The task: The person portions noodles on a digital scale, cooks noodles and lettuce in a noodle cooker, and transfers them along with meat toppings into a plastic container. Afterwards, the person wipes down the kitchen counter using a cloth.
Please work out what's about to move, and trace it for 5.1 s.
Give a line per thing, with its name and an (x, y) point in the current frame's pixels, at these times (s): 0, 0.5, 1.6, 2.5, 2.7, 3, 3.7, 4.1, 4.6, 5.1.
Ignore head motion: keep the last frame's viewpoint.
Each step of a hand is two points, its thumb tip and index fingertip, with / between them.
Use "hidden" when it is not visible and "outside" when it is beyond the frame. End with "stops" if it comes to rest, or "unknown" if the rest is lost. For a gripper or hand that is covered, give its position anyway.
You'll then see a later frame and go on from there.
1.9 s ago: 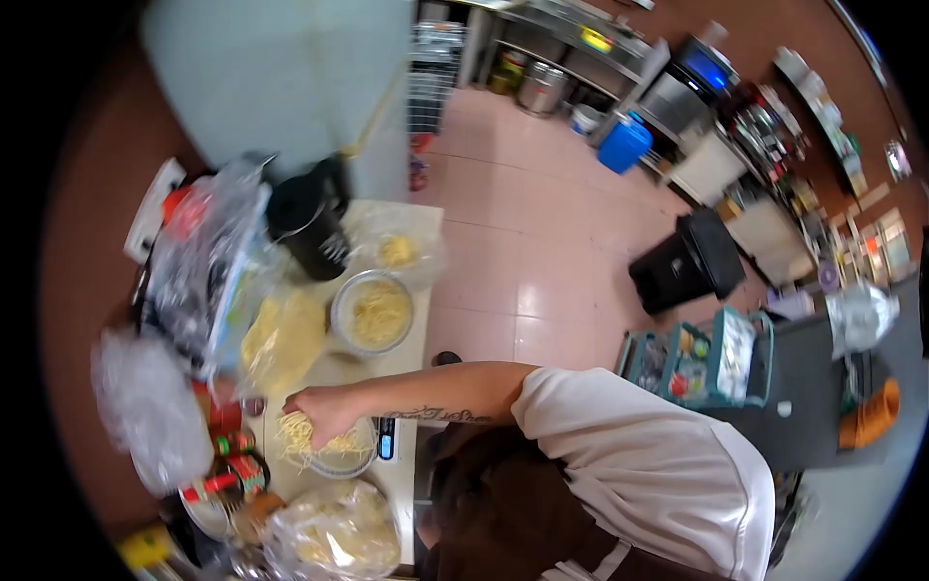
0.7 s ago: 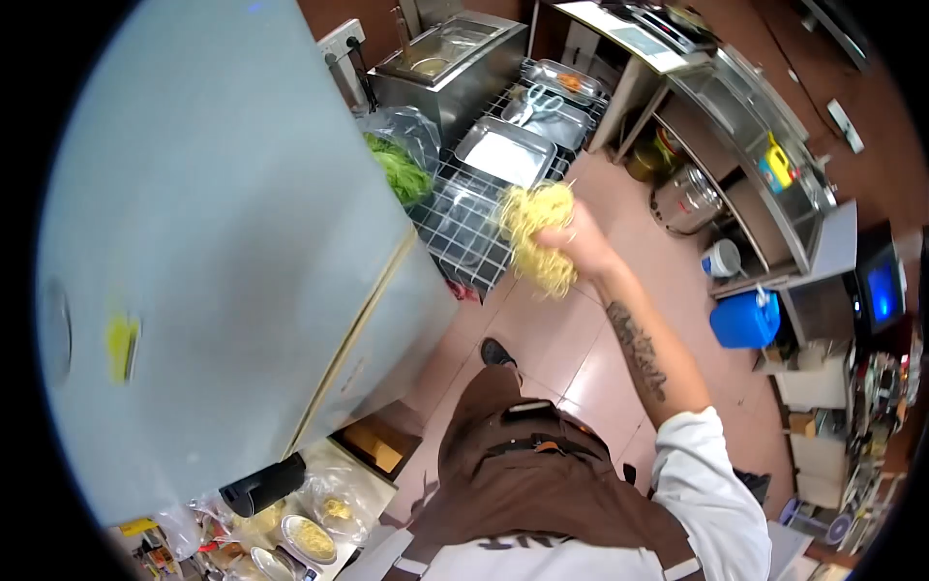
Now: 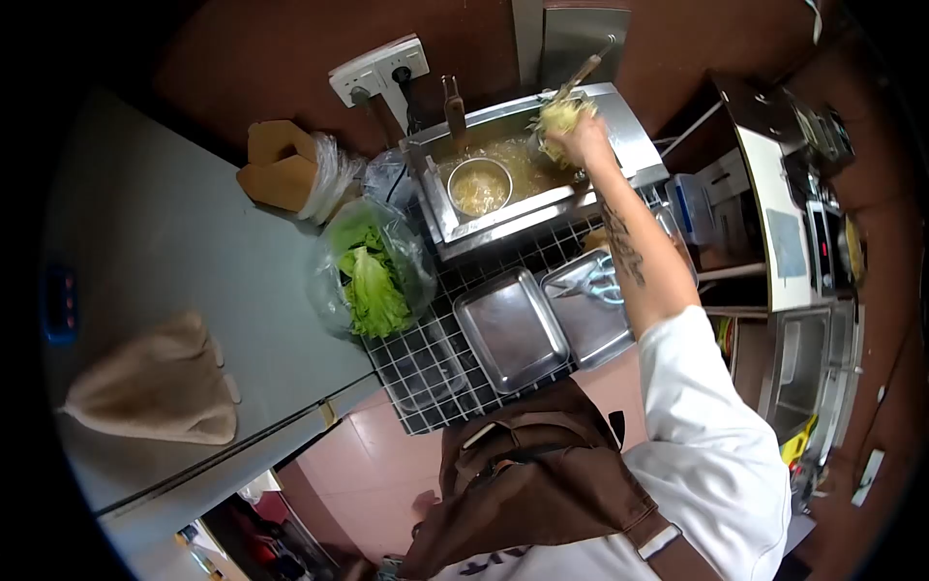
handful of yellow noodles: (562, 125) (558, 161) (558, 161) (558, 161) (558, 161) (558, 161) hidden hidden hidden hidden
metal noodle strainer with wooden handle: (560, 134) (564, 143) (563, 153) (558, 162) (563, 160) (558, 163) hidden hidden hidden hidden
left hand: (429, 486)/(431, 486) (488, 481)/(487, 480) (497, 478)/(498, 478) (501, 476)/(500, 475) (501, 477)/(500, 476) (506, 480)/(504, 473) (470, 560)/(478, 550) (430, 566)/(433, 561) (360, 568)/(363, 565) (281, 560)/(282, 557)
right hand: (561, 138)/(585, 123) (546, 83)/(554, 81) (558, 91)/(558, 85) (568, 92)/(566, 91) (572, 88)/(570, 83) (603, 186)/(601, 194) (503, 465)/(514, 458) (392, 494)/(401, 487) (230, 535)/(228, 528) (134, 460)/(132, 454)

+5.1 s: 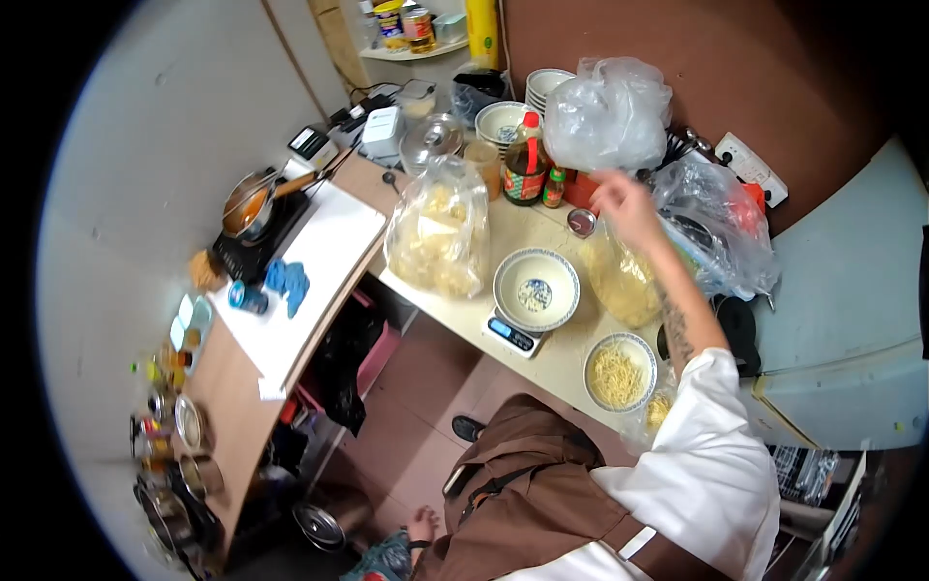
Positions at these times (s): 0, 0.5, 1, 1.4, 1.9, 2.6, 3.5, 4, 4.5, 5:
clear round plastic lid: hidden hidden (640, 22) (508, 123) (457, 179) (422, 186) (326, 342) (295, 372) (321, 330) (364, 296)
clear round plastic container: hidden hidden hidden hidden hidden (583, 32) (323, 275) (285, 336) (321, 330) (366, 304)
clear round plastic container: hidden hidden hidden hidden hidden (594, 42) (333, 271) (303, 328) (371, 253) (636, 24)
left hand: (428, 507)/(429, 502) (376, 337)/(375, 331) (515, 93)/(507, 70) (493, 115)/(503, 113) (436, 177)/(445, 172) (421, 154)/(443, 161) (304, 330)/(302, 309) (278, 351)/(288, 346) (292, 343)/(304, 326) (313, 292)/(338, 288)
right hand: (604, 193)/(601, 179) (632, 84)/(640, 56) (664, 33)/(654, 25) (626, 54)/(632, 53) (626, 66)/(647, 56) (592, 44)/(606, 29) (333, 282)/(339, 240) (310, 351)/(299, 298) (378, 240)/(385, 223) (625, 29)/(662, 18)

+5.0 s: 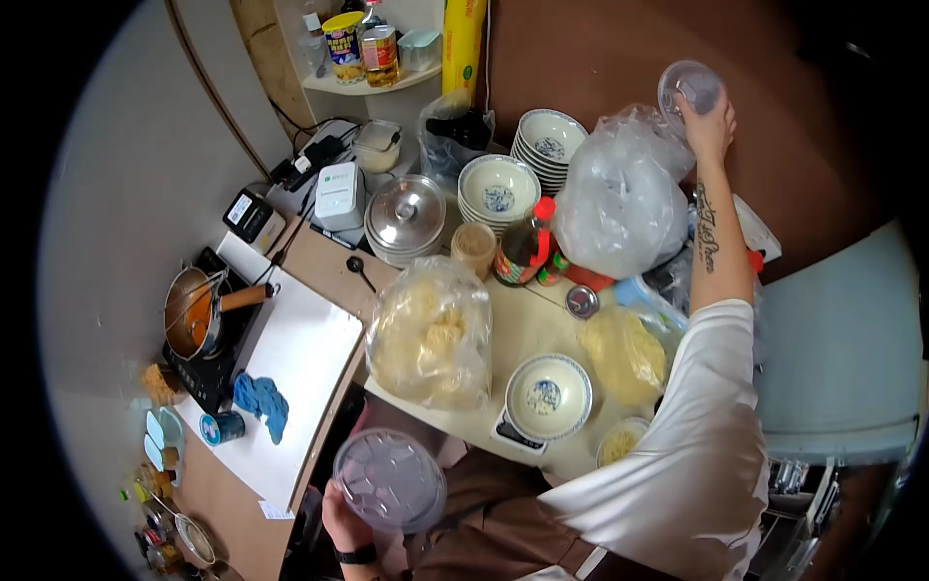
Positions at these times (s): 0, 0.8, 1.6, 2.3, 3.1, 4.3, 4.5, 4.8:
clear round plastic lid: (389, 479) (507, 526) (708, 562) (770, 495) (773, 452) stops
clear round plastic container: (389, 479) (514, 535) outside (787, 482) (802, 470) stops
scissors with light blue handles: hidden hidden (798, 463) (798, 463) (798, 463) (805, 464) (815, 472) (812, 472)
head of green lettuce: hidden hidden hidden (800, 420) (800, 420) (801, 417) (814, 437) (805, 459)
left hand: (330, 489)/(353, 471) (461, 536)/(469, 535) (719, 560)/(718, 545) (774, 491)/(769, 484) (773, 460)/(768, 457) (804, 423)/(804, 410) (817, 443)/(820, 429) (808, 465)/(811, 450)
right hand: (677, 99)/(720, 90) (566, 516)/(565, 476) outside (774, 493)/(775, 487) (793, 467)/(792, 460) (809, 470)/(810, 463) (816, 477)/(817, 465) (816, 479)/(812, 465)

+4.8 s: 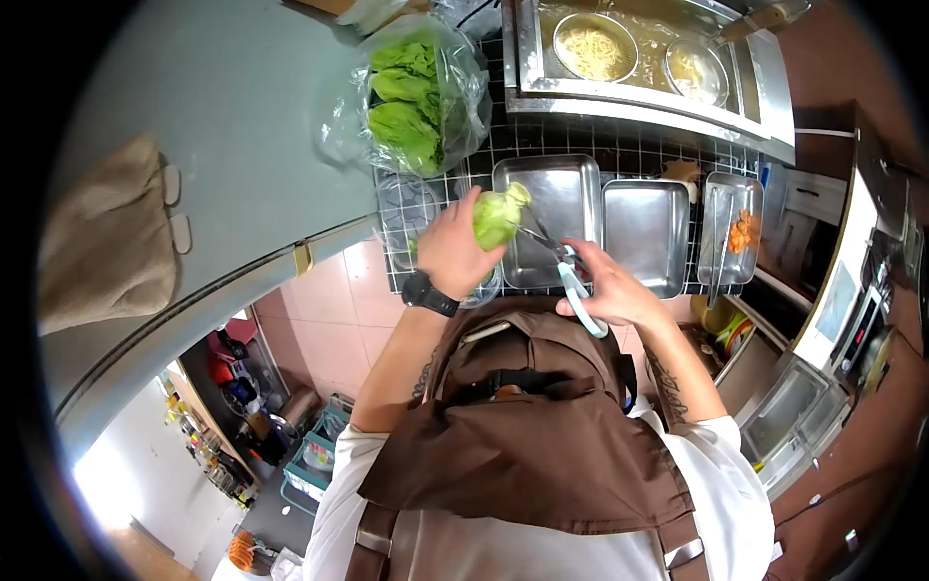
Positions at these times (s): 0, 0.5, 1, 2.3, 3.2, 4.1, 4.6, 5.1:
scissors with light blue handles: (566, 269) (565, 266) (654, 256) (665, 209) stops
head of green lettuce: (488, 222) (515, 244) (496, 243) (400, 342) (476, 554) (438, 562) (388, 551) (385, 519)
small lettuce stem piece: hidden hidden (584, 190) (532, 220) (404, 502) hidden hidden hidden
left hand: (502, 246)/(477, 193) (527, 261)/(521, 224) (515, 260)/(506, 216) (391, 347)/(369, 319) (472, 563)/(471, 559) (442, 571)/(440, 563) (384, 559)/(377, 551) (379, 527)/(366, 511)
right hand: (559, 310)/(570, 243) (565, 288)/(571, 259) (664, 281)/(673, 250) (535, 225)/(538, 209) (398, 497)/(399, 493) (380, 519)/(381, 514) (377, 554)/(376, 547) (377, 524)/(372, 515)

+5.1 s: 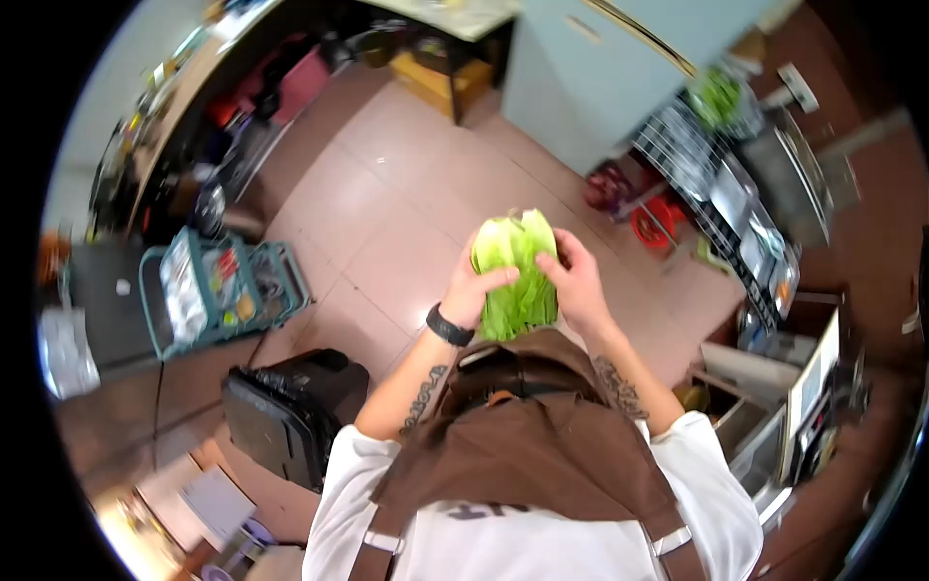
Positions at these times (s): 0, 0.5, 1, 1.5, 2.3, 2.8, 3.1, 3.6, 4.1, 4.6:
head of green lettuce: (515, 276) (686, 178) (750, 174) (780, 193) (792, 181) (762, 168) (740, 112) (719, 96) stops
bunch of lettuce leaves: hidden (702, 193) (755, 205) (780, 210) (828, 179) (806, 169) stops
metal tongs: hidden hidden hidden (791, 267) (791, 267) (791, 267) (791, 267) (791, 267) (793, 262) (818, 267)
left hand: (510, 272)/(506, 232) (683, 141)/(700, 152) (764, 148)/(765, 152) (791, 173)/(784, 171) (797, 157)/(790, 153) (766, 144)/(755, 137) (744, 91)/(734, 92) (728, 96)/(706, 78) (680, 183)/(676, 177) (644, 188)/(633, 187)
right hand: (542, 251)/(537, 235) (726, 173)/(722, 166) (776, 179)/(775, 180) (796, 194)/(798, 194) (836, 173)/(840, 169) (825, 154)/(826, 152) (793, 190)/(791, 188) (787, 235)/(788, 235) (789, 261)/(793, 263) (825, 279)/(826, 278)

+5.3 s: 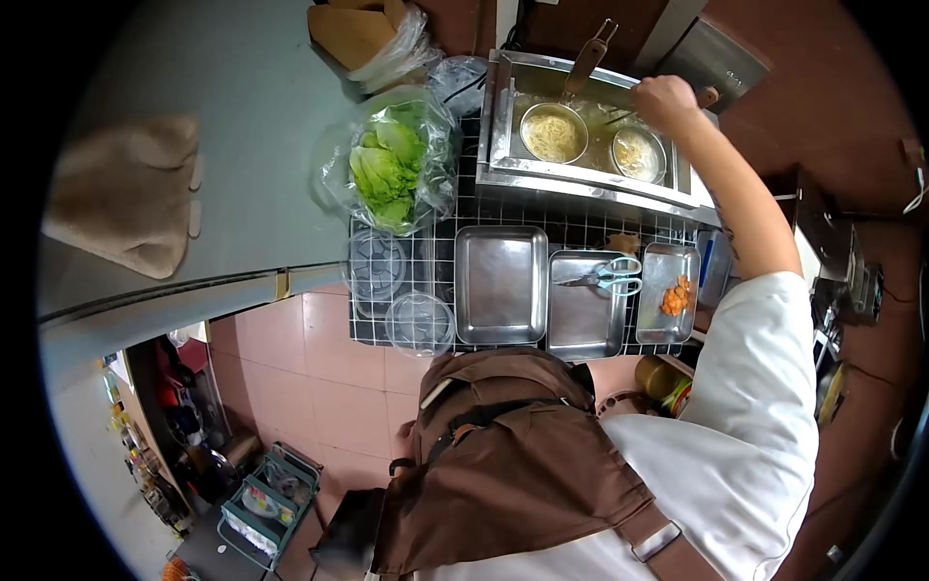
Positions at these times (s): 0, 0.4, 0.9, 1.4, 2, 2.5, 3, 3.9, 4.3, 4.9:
bunch of lettuce leaves: hidden hidden (614, 106) (587, 108) (601, 115) (601, 115) (610, 123) (600, 123) (605, 106) (595, 118)
metal tongs: (620, 118) (604, 123) (675, 102) (623, 118) (616, 150) (625, 145) (675, 105) (608, 114) (658, 97) (616, 132)
left hand: (414, 423)/(411, 420) (405, 401)/(404, 397) (410, 404)/(407, 400) (415, 407)/(411, 402) (415, 405)/(412, 400) (414, 403)/(410, 398) (414, 401)/(411, 397) (417, 411)/(414, 407) (417, 403)/(412, 399) (416, 403)/(412, 398)
right hand: (651, 102)/(651, 105) (634, 114)/(634, 118) (721, 107)/(713, 102) (658, 106)/(658, 107) (651, 134)/(654, 136) (666, 133)/(671, 139) (731, 106)/(724, 104) (638, 122)/(639, 124) (692, 101)/(693, 99) (661, 126)/(662, 128)

